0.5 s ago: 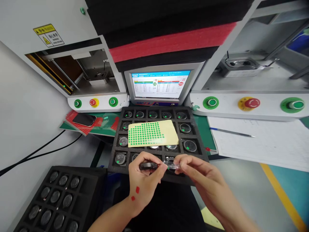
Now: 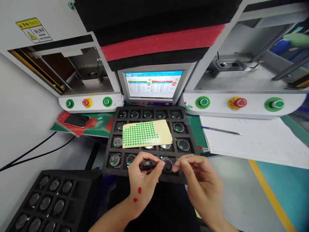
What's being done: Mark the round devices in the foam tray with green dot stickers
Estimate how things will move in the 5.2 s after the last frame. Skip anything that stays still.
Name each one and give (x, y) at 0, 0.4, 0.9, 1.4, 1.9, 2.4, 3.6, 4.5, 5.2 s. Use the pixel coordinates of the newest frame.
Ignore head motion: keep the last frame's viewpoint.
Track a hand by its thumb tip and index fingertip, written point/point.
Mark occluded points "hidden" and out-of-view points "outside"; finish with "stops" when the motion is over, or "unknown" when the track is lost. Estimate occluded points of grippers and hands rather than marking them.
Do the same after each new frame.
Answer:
round black smartwatch body: (148, 166) (136, 165) (148, 162) (150, 138) (151, 121) (150, 121) (161, 187) (164, 198) (162, 198)
clear plastic film: (170, 167) (190, 135) (195, 137) stops
left hand: (162, 159)/(157, 163) (149, 159)/(144, 163) (154, 159)/(157, 155) (134, 142)/(135, 133) (56, 59)/(71, 51) (62, 64)/(76, 60) (160, 189)/(162, 185) (162, 201)/(170, 194) (160, 198)/(169, 191)
right hand: (186, 157)/(186, 161) (193, 129)/(197, 134) (199, 135)/(203, 133) (149, 138)/(151, 138) (151, 120)/(153, 121) (148, 118)/(154, 122) (165, 191)/(163, 191) (177, 204)/(176, 205) (173, 201)/(177, 208)

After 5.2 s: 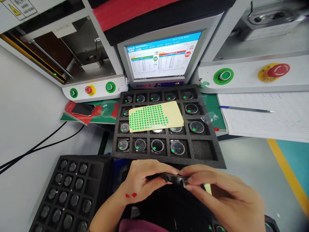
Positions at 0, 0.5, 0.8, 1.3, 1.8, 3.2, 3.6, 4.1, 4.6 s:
round black smartwatch body: (173, 179) (152, 145) (160, 141) (159, 144) (167, 152) (190, 167) (209, 157) (204, 146) (204, 149)
left hand: (170, 178)/(180, 172) (155, 148)/(155, 141) (161, 147)/(162, 137) (162, 146)/(159, 143) (172, 148)/(175, 151) (180, 169)/(192, 157) (172, 156)/(179, 146) (149, 145)/(154, 144) (138, 133)/(142, 132)
right hand: (185, 182)/(190, 188) (182, 182)/(181, 187) (149, 189)/(153, 198) (216, 130)/(218, 138) (232, 126)/(232, 129) (185, 171)/(189, 166) (204, 156)/(207, 150) (206, 149)/(199, 147) (218, 156)/(216, 152)

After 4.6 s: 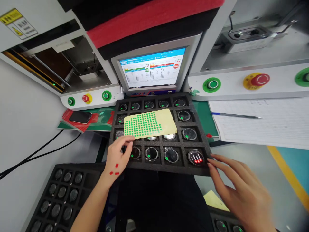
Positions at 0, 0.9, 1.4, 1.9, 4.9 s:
round black smartwatch body: (196, 157) (196, 157) (196, 157) (196, 157) outside
green dot sticker sheet: (150, 124) (171, 154) (160, 181) (161, 177) hidden
black foam tray of watches: (157, 133) (157, 133) (157, 133) (157, 133) (294, 219)
left hand: (131, 142)/(135, 140) (150, 162)/(144, 163) (161, 182)/(171, 169) (162, 184)/(174, 175) (191, 173)/(180, 161)
right hand: (208, 164)/(206, 161) (188, 171)/(185, 159) (179, 182)/(174, 179) (177, 185)/(175, 189) outside

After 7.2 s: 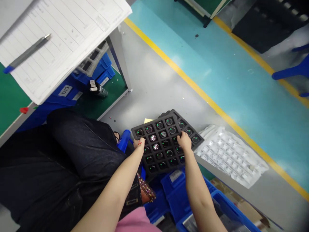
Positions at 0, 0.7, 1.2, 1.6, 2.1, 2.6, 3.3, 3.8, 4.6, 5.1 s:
black foam tray of watches: (161, 143) (171, 134) (171, 141) (171, 142) (168, 144) (164, 145) (156, 147) (152, 145) stops
yellow sticker backing sheet: (148, 121) (148, 121) (148, 121) (148, 121) (148, 121) (148, 121) (148, 121) (150, 127) (143, 121) (177, 153)
left hand: (146, 139)/(143, 137) (152, 134)/(150, 133) (156, 137)/(155, 133) (159, 141)/(158, 136) (147, 128)/(148, 126) (68, 128)/(72, 124) (67, 130)/(67, 127) (60, 135)/(64, 129) (57, 132)/(62, 127) (57, 133)/(62, 127)
right hand: (177, 133)/(180, 131) (192, 133)/(196, 134) (185, 146)/(187, 146) (179, 158)/(182, 158) (164, 167)/(166, 166) unknown

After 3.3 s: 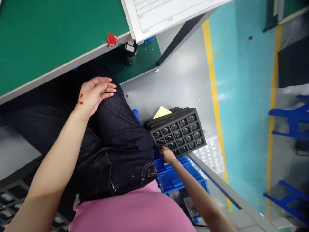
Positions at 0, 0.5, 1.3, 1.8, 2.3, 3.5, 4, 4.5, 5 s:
yellow sticker backing sheet: (162, 112) (165, 113) (160, 105) (186, 144) (164, 131) (135, 155) stops
left hand: (108, 84)/(112, 81) (104, 88)/(105, 81) (101, 83)/(103, 78) (101, 84)/(102, 77) (95, 89)/(97, 82) unknown
right hand: (159, 152)/(160, 149) (150, 117)/(151, 114) (152, 105)/(153, 103) (171, 124)/(173, 122) (175, 121)/(175, 121) outside/(18, 196) unknown

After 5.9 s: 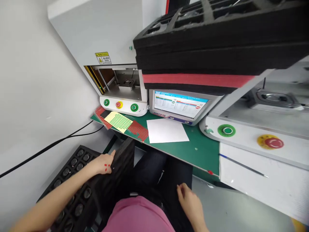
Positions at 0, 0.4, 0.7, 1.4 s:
empty black foam tray: (116, 174) (92, 159) (132, 145) (160, 145)
left hand: (107, 171)/(115, 150) (59, 140)/(81, 125) (89, 129)/(96, 116) (130, 136)/(130, 135)
right hand: (178, 186)/(179, 193) (156, 188)/(155, 182) (177, 179)/(175, 164) (198, 159)/(200, 153)

